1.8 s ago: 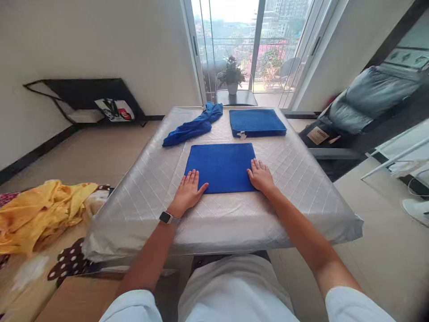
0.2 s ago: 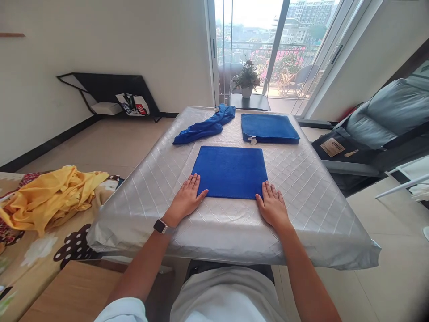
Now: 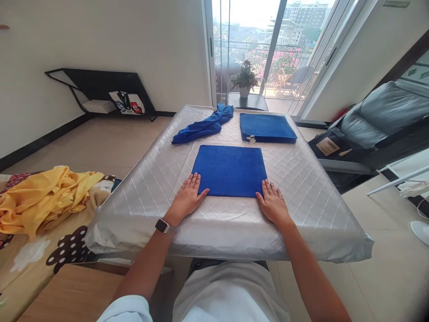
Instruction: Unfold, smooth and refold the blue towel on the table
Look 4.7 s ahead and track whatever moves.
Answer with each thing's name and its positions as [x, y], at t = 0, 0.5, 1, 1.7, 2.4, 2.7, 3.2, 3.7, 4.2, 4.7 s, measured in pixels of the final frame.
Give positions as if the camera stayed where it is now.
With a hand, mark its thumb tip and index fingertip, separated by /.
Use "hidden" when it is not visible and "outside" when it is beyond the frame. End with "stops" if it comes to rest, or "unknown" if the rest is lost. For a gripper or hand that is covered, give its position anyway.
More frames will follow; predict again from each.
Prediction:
left hand: [207, 190]/[200, 176] [207, 191]/[199, 176] [251, 184]/[247, 171] [211, 170]/[203, 162] [209, 171]/[200, 162] [207, 171]/[198, 163] [237, 177]/[235, 165] [245, 164]/[239, 157] [216, 156]/[207, 151] [212, 155]/[203, 150]
right hand: [258, 194]/[262, 182] [254, 175]/[260, 167] [254, 176]/[259, 168] [255, 176]/[259, 168] [255, 171]/[260, 163] [254, 163]/[259, 157] [253, 163]/[258, 157] [254, 164]/[258, 157] [255, 164]/[258, 157] [255, 155]/[259, 149]

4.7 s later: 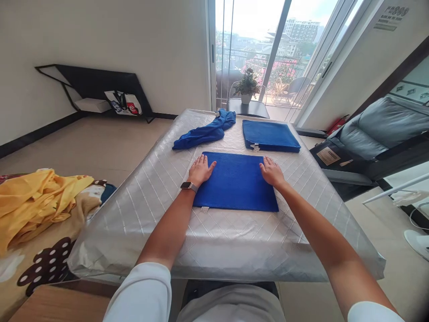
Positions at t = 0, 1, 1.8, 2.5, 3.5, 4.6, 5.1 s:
left hand: [215, 162]/[206, 156] [246, 168]/[242, 161] [218, 156]/[210, 152] [217, 157]/[208, 152] [240, 157]/[238, 152] [218, 157]/[210, 153] [232, 166]/[233, 159]

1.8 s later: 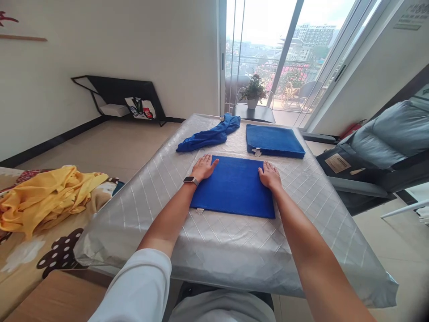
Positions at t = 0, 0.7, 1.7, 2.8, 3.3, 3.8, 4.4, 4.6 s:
left hand: [218, 160]/[212, 155] [217, 160]/[210, 155] [240, 161]/[239, 156] [218, 161]/[211, 156] [231, 170]/[233, 162] [234, 174]/[234, 165] stops

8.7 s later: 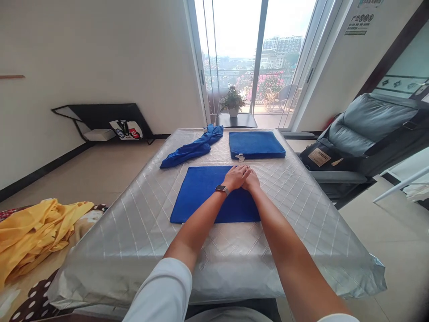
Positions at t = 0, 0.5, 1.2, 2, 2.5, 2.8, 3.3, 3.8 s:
left hand: [247, 172]/[245, 167] [208, 171]/[203, 166] [202, 171]/[197, 166] [208, 171]/[204, 163] [240, 181]/[238, 174] [205, 182]/[198, 175] [201, 184]/[192, 177] [200, 183]/[192, 177]
right hand: [240, 176]/[242, 166] [238, 173]/[242, 166] [238, 173]/[241, 166] [238, 179]/[242, 171] [239, 180]/[242, 171] [238, 179]/[243, 171] [239, 178]/[243, 170] [240, 186]/[244, 176]

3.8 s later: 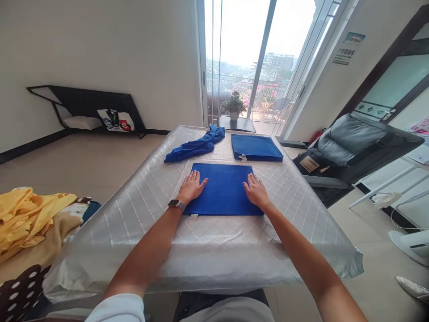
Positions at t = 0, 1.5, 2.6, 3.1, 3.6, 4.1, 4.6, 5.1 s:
left hand: [207, 178]/[197, 172] [212, 189]/[204, 180] [257, 208]/[254, 193] [202, 207]/[195, 193] [204, 209]/[195, 194] [204, 209]/[194, 195] [254, 187]/[249, 179] [208, 179]/[199, 173]
right hand: [244, 183]/[248, 175] [243, 188]/[247, 180] [249, 211]/[249, 198] [247, 210]/[249, 199] [248, 209]/[250, 198] [245, 187]/[249, 180] stops

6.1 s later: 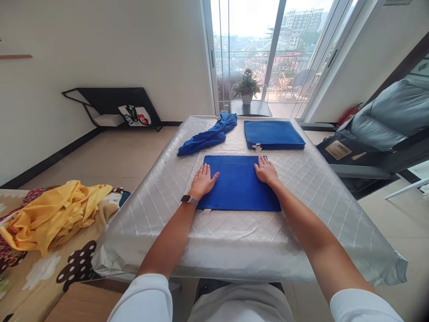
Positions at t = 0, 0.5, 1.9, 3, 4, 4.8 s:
left hand: [219, 173]/[208, 166] [227, 171]/[217, 162] [221, 163]/[212, 157] [224, 161]/[210, 154] [218, 166]/[209, 160] [219, 165]/[210, 160]
right hand: [256, 165]/[260, 158] [255, 164]/[259, 157] [256, 164]/[261, 157] [254, 173]/[259, 166] [255, 174]/[260, 166] [258, 172]/[261, 165]

